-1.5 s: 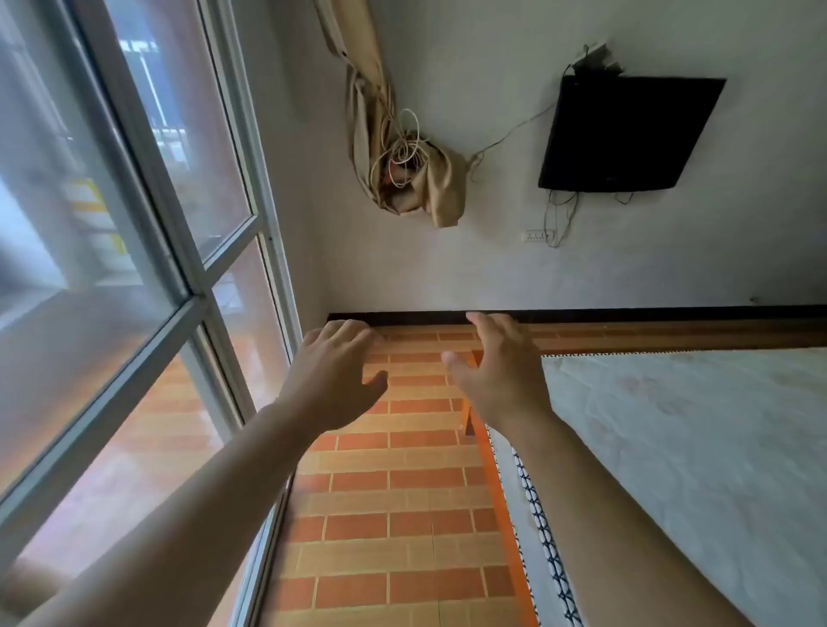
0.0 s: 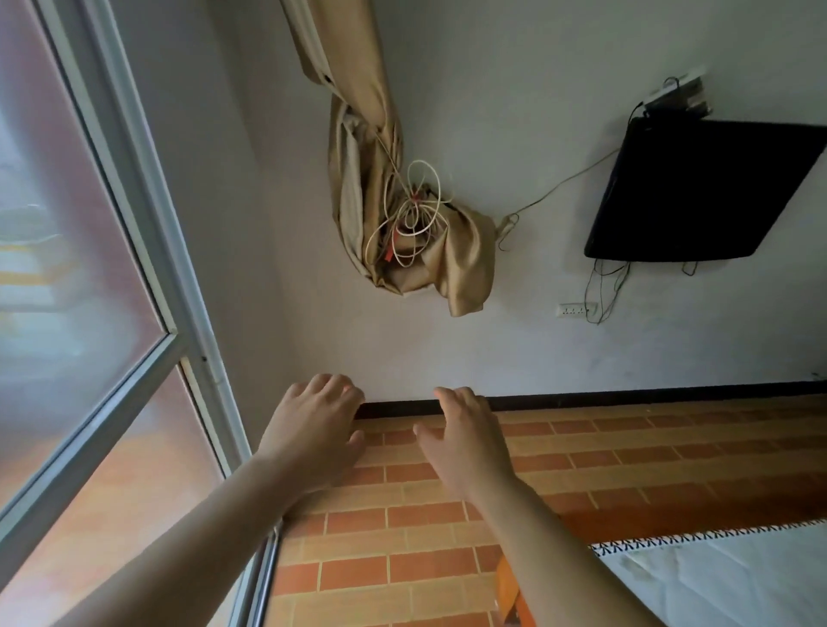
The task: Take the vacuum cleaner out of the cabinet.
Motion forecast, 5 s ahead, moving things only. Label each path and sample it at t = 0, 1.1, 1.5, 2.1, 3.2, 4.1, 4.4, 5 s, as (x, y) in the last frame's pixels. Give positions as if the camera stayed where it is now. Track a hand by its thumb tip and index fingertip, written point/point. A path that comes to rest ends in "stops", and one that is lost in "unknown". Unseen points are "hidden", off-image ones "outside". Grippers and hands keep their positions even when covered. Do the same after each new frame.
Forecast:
left hand: (366, 430)/(365, 398) (492, 344)/(504, 332) (535, 285)/(543, 280) (593, 265)/(598, 267) (776, 266)/(788, 261) outside outside outside
right hand: (415, 416)/(432, 380) (521, 348)/(543, 344) (562, 295)/(578, 290) (617, 272)/(635, 271) (803, 275)/outside outside outside outside

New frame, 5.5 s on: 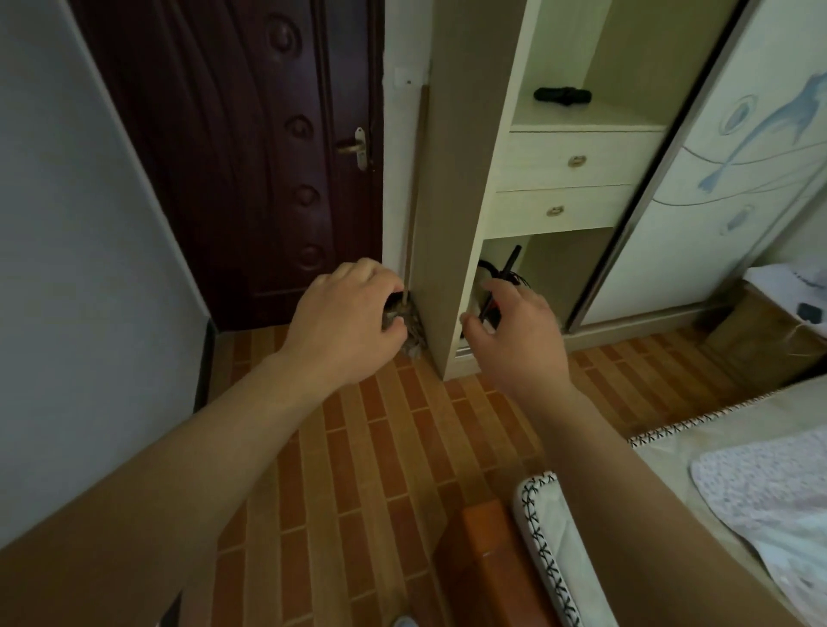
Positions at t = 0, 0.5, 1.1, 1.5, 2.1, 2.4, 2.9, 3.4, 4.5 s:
left hand: (404, 313)/(402, 279) (383, 232)/(383, 210) (457, 200)/(464, 188) (508, 207)/(511, 198) (559, 207)/(562, 200) (585, 207)/(588, 202) (606, 219)/(602, 214) (590, 226)/(585, 222) (573, 282)/(565, 277)
right hand: (469, 312)/(484, 287) (430, 227)/(448, 209) (505, 205)/(532, 194) (551, 204)/(575, 198) (599, 205)/(619, 201) (619, 207)/(640, 206) (632, 218)/(641, 216) (610, 213)/(612, 212) (578, 274)/(574, 271)

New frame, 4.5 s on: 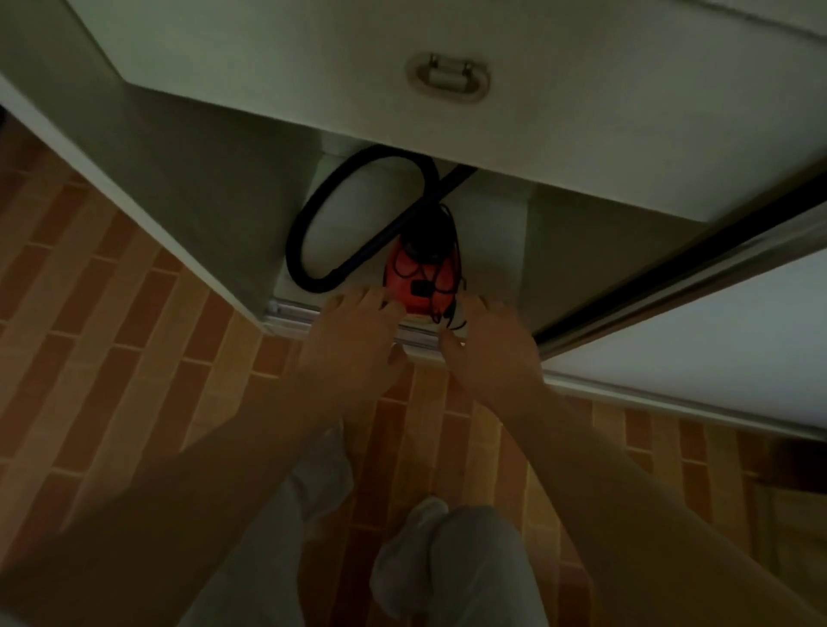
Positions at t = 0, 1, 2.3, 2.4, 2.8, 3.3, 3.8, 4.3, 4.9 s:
black vacuum hose with wand: (385, 237) (385, 237) (385, 237) (385, 237) (385, 237) (385, 237) (385, 237) (407, 224) (403, 225)
left hand: (398, 349)/(397, 317) (403, 320)/(400, 279) (398, 276)/(393, 232) (400, 269)/(394, 232) (400, 250)/(394, 217) (390, 258)/(395, 218) (393, 257)/(400, 218) (398, 253)/(404, 214) (410, 258)/(412, 214)
right hand: (443, 329)/(457, 304) (447, 313)/(464, 294) (427, 264)/(448, 247) (432, 262)/(455, 242) (426, 250)/(459, 229) (409, 247)/(447, 223) (416, 241)/(438, 221) (416, 236)/(439, 227) (420, 232)/(440, 226)

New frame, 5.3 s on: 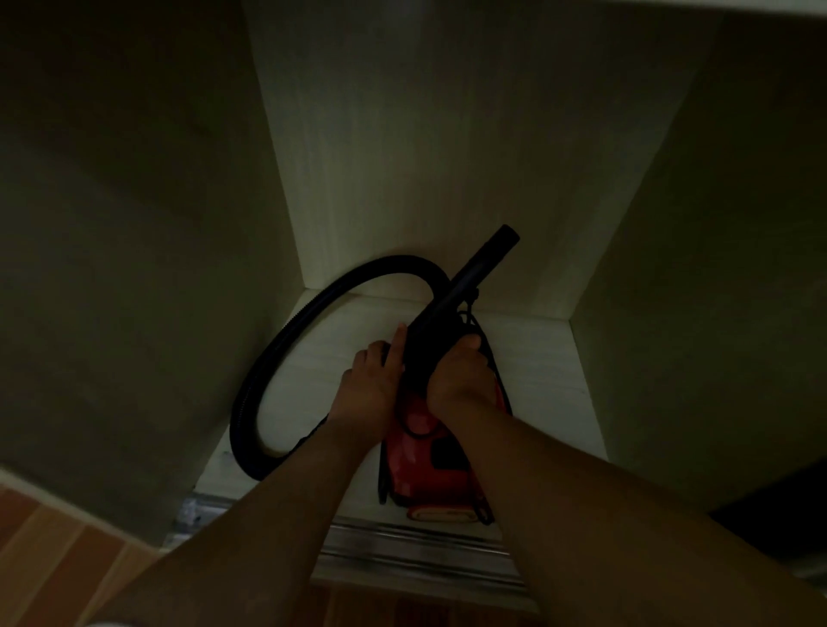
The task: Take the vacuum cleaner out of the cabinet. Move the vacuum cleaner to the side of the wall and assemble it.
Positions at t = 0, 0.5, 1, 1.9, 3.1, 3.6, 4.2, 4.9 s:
black vacuum hose with wand: (408, 340) (415, 338) (411, 339) (411, 338) (461, 291) hidden hidden hidden
left hand: (399, 383)/(399, 326) (407, 388)/(402, 326) (403, 383)/(397, 328) (402, 386)/(398, 328) (455, 426)/(449, 263) unknown
right hand: (436, 360)/(472, 342) (443, 369)/(474, 348) (430, 321)/(456, 323) (434, 350)/(451, 332) (493, 369)/(518, 364) unknown

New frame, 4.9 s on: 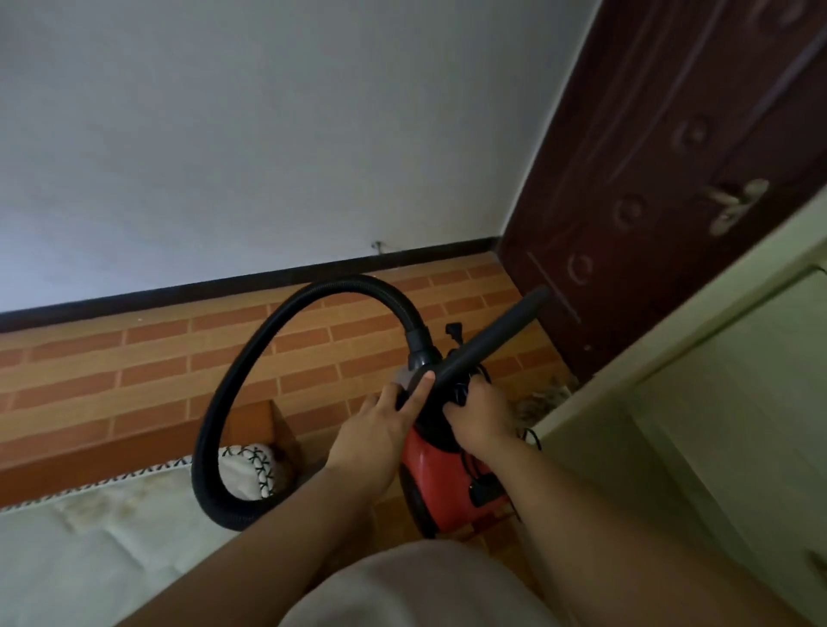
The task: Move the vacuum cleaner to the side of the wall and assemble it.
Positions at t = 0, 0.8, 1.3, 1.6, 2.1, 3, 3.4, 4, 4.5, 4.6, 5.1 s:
black vacuum hose with wand: (434, 379) (333, 270) (257, 221) (225, 195) (174, 169) outside outside outside outside outside outside
left hand: (389, 435)/(426, 364) (321, 326)/(322, 261) (260, 273)/(244, 212) (233, 246)/(212, 189) (190, 211)/(161, 159) outside outside outside outside outside outside
right hand: (452, 401)/(457, 386) (354, 292)/(350, 281) (291, 246)/(287, 239) (262, 217)/(258, 212) (209, 189)/(205, 188) (3, 203)/outside outside outside outside outside outside

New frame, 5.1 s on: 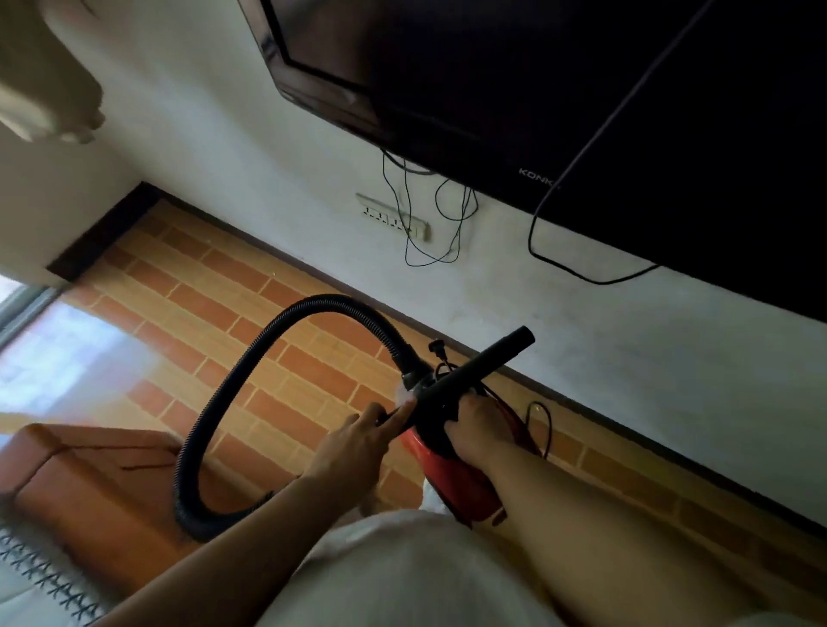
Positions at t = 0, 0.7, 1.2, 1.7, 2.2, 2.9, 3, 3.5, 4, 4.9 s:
black vacuum hose with wand: (421, 402) (408, 424) (421, 486) (389, 488) (391, 494) (388, 493) (388, 494) (388, 492) (393, 497) (417, 529)
left hand: (387, 438)/(412, 391) (361, 436)/(402, 406) (377, 473)/(425, 466) (353, 462)/(395, 472) (367, 472)/(401, 486) (369, 474)/(398, 485) (370, 475)/(398, 487) (372, 471)/(400, 487) (379, 478)/(404, 489) (399, 511)/(428, 515)
right hand: (449, 419)/(456, 393) (412, 463)/(429, 458) (404, 506)/(426, 518) (367, 506)/(384, 516) (365, 503)/(368, 521) (368, 501)/(369, 521) (367, 501)/(367, 522) (372, 493)/(370, 508) (381, 492)/(376, 522) (425, 545)/(427, 552)

